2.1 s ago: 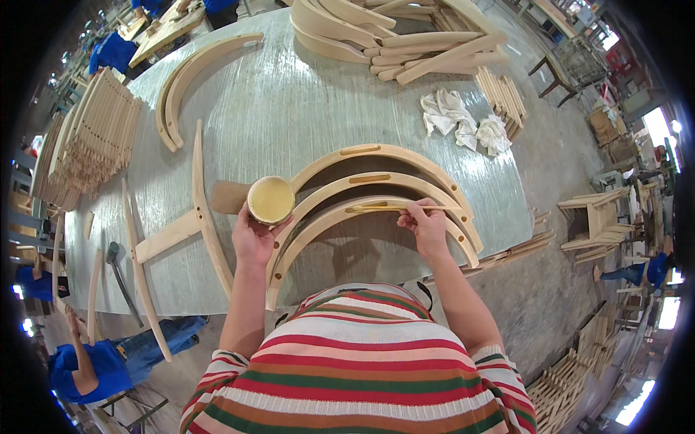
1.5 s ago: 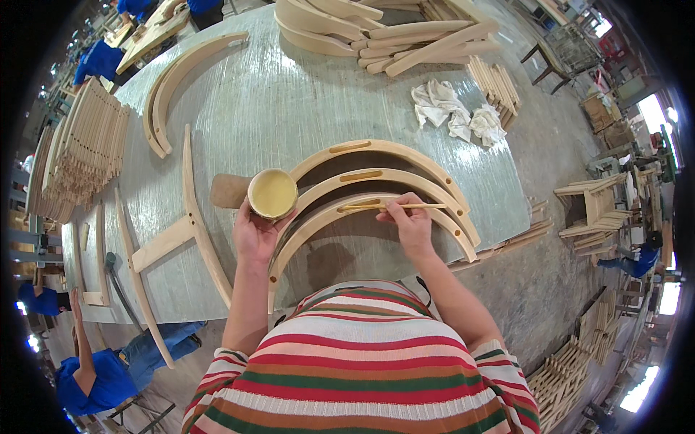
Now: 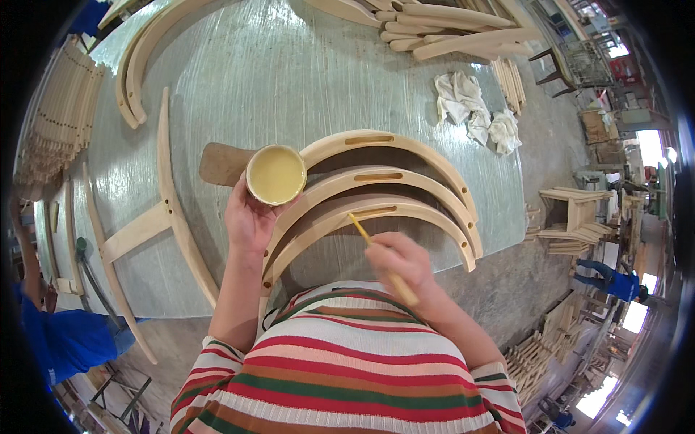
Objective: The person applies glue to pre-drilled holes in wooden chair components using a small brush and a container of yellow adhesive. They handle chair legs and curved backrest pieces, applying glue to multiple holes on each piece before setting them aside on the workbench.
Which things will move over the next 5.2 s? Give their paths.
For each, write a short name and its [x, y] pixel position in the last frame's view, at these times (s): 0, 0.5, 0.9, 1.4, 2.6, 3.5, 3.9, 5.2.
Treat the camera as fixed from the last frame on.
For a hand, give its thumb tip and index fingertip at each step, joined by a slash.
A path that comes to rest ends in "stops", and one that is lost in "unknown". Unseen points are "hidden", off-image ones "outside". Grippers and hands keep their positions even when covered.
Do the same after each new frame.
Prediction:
cup of yellow glue with brown flap: hidden [260, 207] [259, 237] [405, 188] [501, 163] stops
thin wooden glue brush: [381, 257] [388, 261] [431, 247] [518, 216] [513, 190] stops
curved wooden backrest with slot: [375, 207] [375, 207] [375, 207] [375, 207] [375, 207] [253, 121] [230, 84] [160, 29]
curved wooden backrest with slot: [378, 176] [378, 176] [378, 176] [378, 176] [378, 176] [231, 107] [203, 85] [146, 33]
curved wooden backrest with slot: [368, 139] [368, 139] [368, 139] [368, 139] [336, 131] [209, 100] [179, 85] [132, 37]
right hand: [385, 256]/[384, 248] [375, 245]/[383, 245] [418, 232]/[417, 227] [509, 205]/[509, 206] [488, 205]/[481, 189] [350, 99]/[349, 61] [289, 228]/[274, 183] [239, 94]/[236, 75]

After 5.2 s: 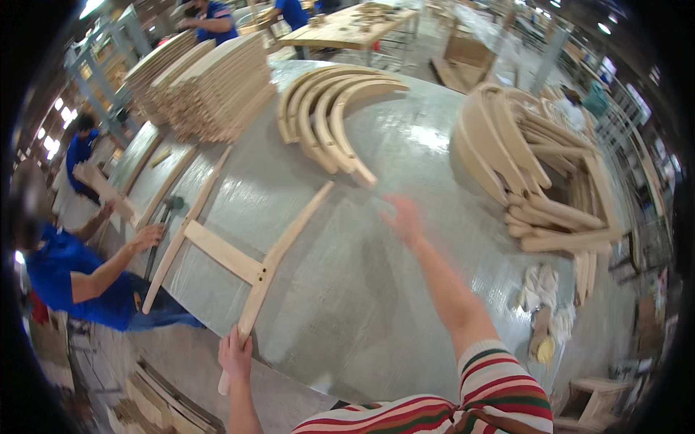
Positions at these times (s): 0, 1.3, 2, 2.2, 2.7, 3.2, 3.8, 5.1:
H-shaped wooden chair leg frame: [224, 252] [217, 274] [217, 274] [217, 274] [217, 274] [217, 274] hidden hidden
H-shaped wooden chair leg frame: hidden [461, 398] outside outside [437, 337] [420, 326] [431, 336] [434, 333]
U-shaped wooden chair leg frame: hidden hidden hidden hidden hidden [576, 232] [581, 188] [447, 297]
left hand: [246, 344]/[234, 331] [445, 433]/[448, 429] outside outside/[419, 429] [336, 417]/[329, 415] [336, 383]/[330, 377] [363, 372]/[364, 365] [308, 379]/[305, 373]
right hand: [379, 214]/[383, 195] [486, 418]/[484, 418] unknown

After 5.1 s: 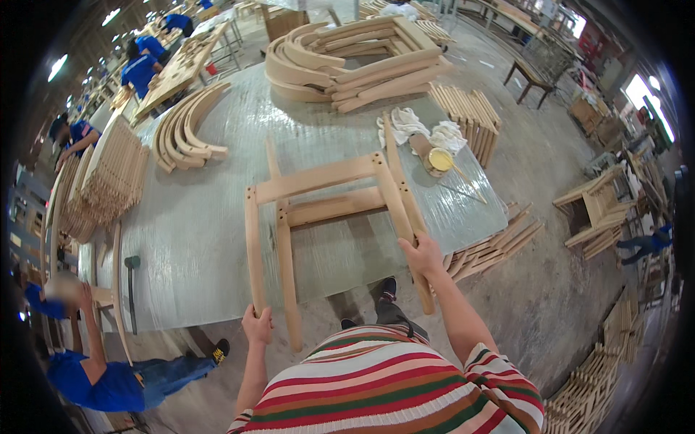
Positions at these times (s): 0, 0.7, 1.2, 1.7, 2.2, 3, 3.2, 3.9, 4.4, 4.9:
cup of yellow glue with brown flap: [439, 162] [439, 162] [439, 167] [414, 189] [318, 249] [267, 228] [253, 242] [281, 343] [278, 336] [260, 337]
thin wooden glue brush: [466, 180] [465, 184] [488, 171] [488, 167] [347, 206] [298, 200] [272, 178] [244, 187] [241, 177] [246, 177]
left hand: [264, 308]/[260, 306] [404, 169]/[405, 168] [421, 158]/[419, 161] [395, 183]/[410, 185] [295, 248]/[310, 242] [254, 237]/[265, 228] [243, 248]/[253, 241] [265, 345]/[276, 337] [262, 340]/[273, 334] [246, 345]/[255, 338]
right hand: [404, 241]/[412, 240] [473, 185]/[461, 185] [489, 174]/[485, 172] [485, 168]/[485, 168] [343, 204]/[346, 208] [305, 187]/[309, 194] [277, 171]/[281, 174] [245, 192]/[251, 189] [242, 180]/[248, 179] [246, 183]/[251, 180]

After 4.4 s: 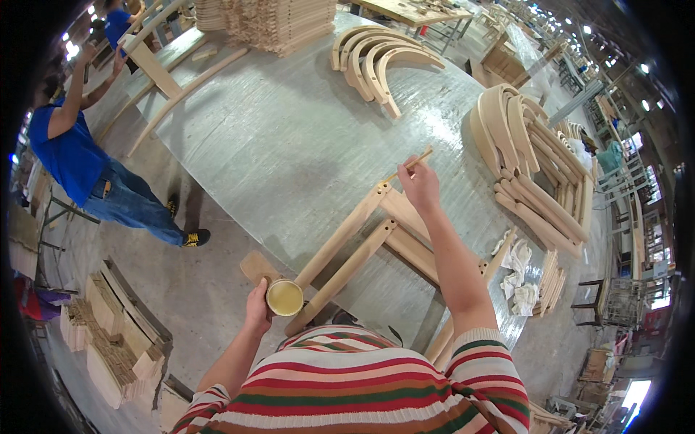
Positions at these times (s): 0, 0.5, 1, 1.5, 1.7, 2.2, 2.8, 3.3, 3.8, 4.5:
cup of yellow glue with brown flap: [283, 297] [270, 285] [301, 260] [321, 259] [319, 261] [329, 239] [287, 267] [300, 264] [349, 249] [359, 241]
thin wooden glue brush: [407, 166] [407, 168] [404, 168] [406, 171] [392, 174] [412, 208] [448, 243] [447, 222] [398, 240] [427, 249]
U-shaped wooden chair leg frame: [415, 219] [415, 219] [415, 219] [415, 219] [415, 219] [415, 219] [415, 219] [441, 226] stops
left hand: [263, 280]/[275, 283] [248, 272]/[259, 272] [275, 249]/[291, 249] [291, 245]/[311, 245] [290, 247]/[308, 248] [302, 229]/[314, 229] [269, 253]/[283, 252] [278, 250]/[295, 249] [322, 233]/[336, 235] [334, 229]/[346, 232]
right hand: [402, 166]/[406, 169] [399, 168]/[404, 171] [395, 169]/[400, 173] [397, 169]/[401, 174] [387, 172]/[393, 178] [401, 206]/[405, 211] [458, 242]/[453, 243] [465, 221]/[462, 225] [388, 241]/[394, 243] [433, 246]/[431, 246]

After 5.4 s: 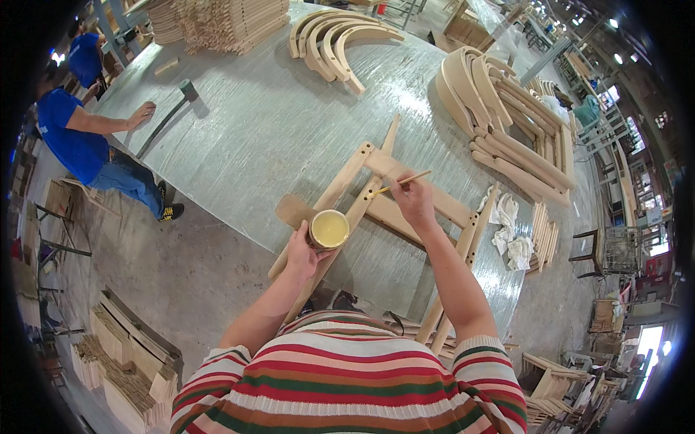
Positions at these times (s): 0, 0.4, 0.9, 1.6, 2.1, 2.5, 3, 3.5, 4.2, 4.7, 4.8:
cup of yellow glue with brown flap: [329, 229] [304, 241] [298, 254] [306, 239] [376, 236] [426, 235] [444, 229] [413, 241] [404, 246] stops
thin wooden glue brush: [401, 182] [389, 180] [393, 174] [395, 189] [429, 238] [479, 256] [507, 239] [505, 218] [503, 208] [496, 201] [497, 203]
left hand: [305, 221]/[318, 221] [279, 232]/[289, 231] [276, 245]/[294, 243] [281, 232]/[294, 232] [351, 221]/[361, 223] [405, 221]/[414, 224] [428, 216]/[433, 219] [397, 232]/[402, 235] [387, 235]/[397, 239] [383, 235]/[391, 239] [382, 235]/[390, 238]
right hand: [393, 181]/[397, 184] [380, 184]/[386, 186] [387, 174]/[393, 178] [387, 190]/[391, 187] [432, 229]/[430, 237] [488, 256]/[485, 258] [519, 240]/[514, 244] [502, 217]/[503, 220] [499, 206]/[502, 209] [490, 201]/[494, 203] [492, 205]/[496, 207]

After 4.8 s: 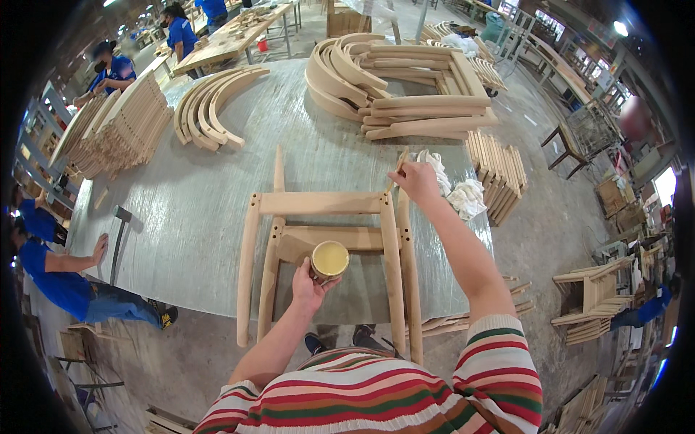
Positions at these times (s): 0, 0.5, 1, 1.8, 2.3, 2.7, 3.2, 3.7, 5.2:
cup of yellow glue with brown flap: [329, 260] [356, 240] [368, 238] [381, 241] [392, 236] [382, 240] [371, 261] [356, 272] [351, 266]
thin wooden glue brush: [397, 170] [407, 214] [422, 239] [434, 239] [432, 238] [452, 224] [427, 226] [430, 215] [440, 235]
left hand: [307, 260]/[318, 259] [328, 238]/[339, 236] [341, 234]/[354, 232] [353, 236]/[364, 235] [367, 229]/[377, 229] [357, 235]/[370, 235] [347, 255]/[360, 254] [333, 265]/[349, 263] [330, 261]/[343, 260]
right hand: [393, 176]/[399, 174] [398, 215]/[403, 219] [433, 234]/[432, 236] [441, 234]/[441, 236] [447, 234]/[444, 241] [451, 220]/[454, 223] [424, 226]/[429, 226] [426, 214]/[431, 216] [442, 238]/[441, 237]

